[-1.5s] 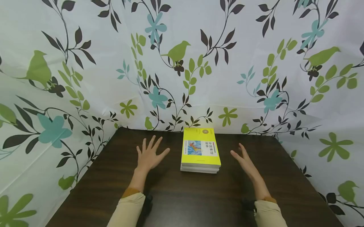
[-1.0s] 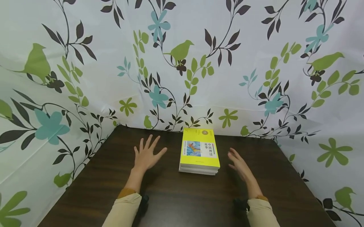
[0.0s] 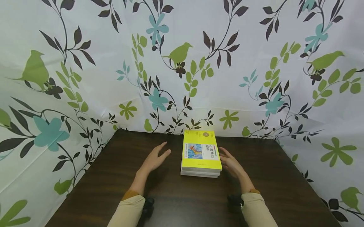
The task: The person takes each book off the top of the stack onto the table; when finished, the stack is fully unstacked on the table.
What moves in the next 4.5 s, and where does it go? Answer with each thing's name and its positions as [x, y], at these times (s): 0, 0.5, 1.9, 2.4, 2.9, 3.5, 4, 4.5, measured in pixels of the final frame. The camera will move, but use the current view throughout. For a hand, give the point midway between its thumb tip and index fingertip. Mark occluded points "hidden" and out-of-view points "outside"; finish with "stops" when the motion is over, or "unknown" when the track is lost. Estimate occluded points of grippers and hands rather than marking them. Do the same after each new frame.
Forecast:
yellow book with blue picture: [201, 151] [201, 151] [197, 150] [193, 150] [191, 150] [184, 147] [176, 147] [171, 147]
left hand: [166, 148] [181, 151] [180, 154] [174, 151] [173, 150] [165, 149] [156, 150] [150, 151]

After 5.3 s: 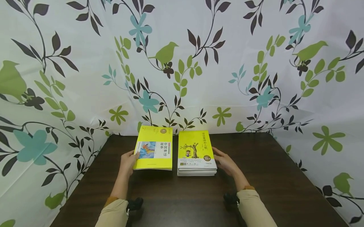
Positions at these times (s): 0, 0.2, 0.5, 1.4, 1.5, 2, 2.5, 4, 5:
yellow book with blue picture: [154, 148] [152, 148] [147, 148] [136, 151] [136, 151] [133, 152] [129, 152] [124, 157] [123, 157]
left hand: [132, 154] [130, 154] [124, 154] [113, 157] [113, 157] [109, 157] [105, 157] [99, 160] [129, 148]

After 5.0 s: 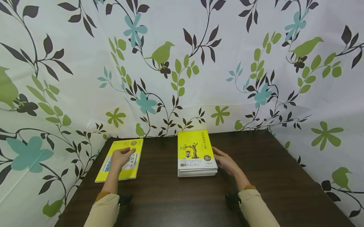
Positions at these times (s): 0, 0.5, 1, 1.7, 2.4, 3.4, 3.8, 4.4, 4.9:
yellow book with tree drawing: [196, 150] [196, 150] [196, 150] [196, 150] [196, 150] [196, 150] [195, 150] [192, 151] [187, 151]
left hand: [128, 151] [137, 151] [145, 151] [159, 153] [169, 157] [180, 157] [178, 158] [175, 157] [169, 156]

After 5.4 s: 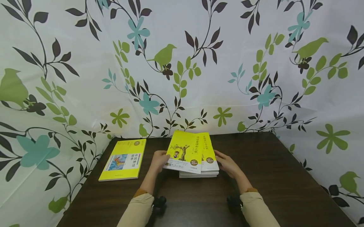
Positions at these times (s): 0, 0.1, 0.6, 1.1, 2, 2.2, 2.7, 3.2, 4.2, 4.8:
yellow book with tree drawing: [184, 152] [184, 152] [178, 151] [172, 151] [164, 152] [163, 153] [160, 154] [160, 155] [161, 158] [161, 159]
left hand: [167, 156] [166, 156] [160, 157] [153, 157] [144, 159] [143, 160] [139, 161] [139, 163] [142, 169] [143, 162]

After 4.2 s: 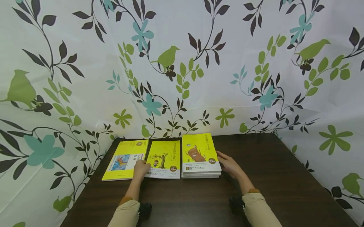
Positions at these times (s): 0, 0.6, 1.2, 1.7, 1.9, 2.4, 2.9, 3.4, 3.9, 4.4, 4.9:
left hand: [145, 169] [146, 162] [154, 154] [161, 154] [165, 155] [173, 156] [176, 157] [178, 158] [180, 158] unknown

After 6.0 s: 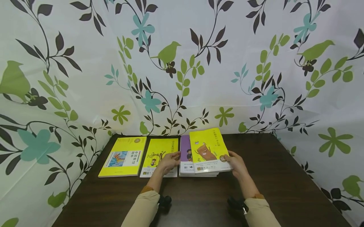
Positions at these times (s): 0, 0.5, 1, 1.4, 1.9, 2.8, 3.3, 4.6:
yellow book with brown stump drawing: [209, 151] [214, 152] [220, 151] [223, 151] [228, 151] [233, 154] [233, 155] [230, 154]
right hand: [226, 155] [231, 156] [237, 155] [241, 156] [246, 157] [252, 159] [252, 160] [248, 163]

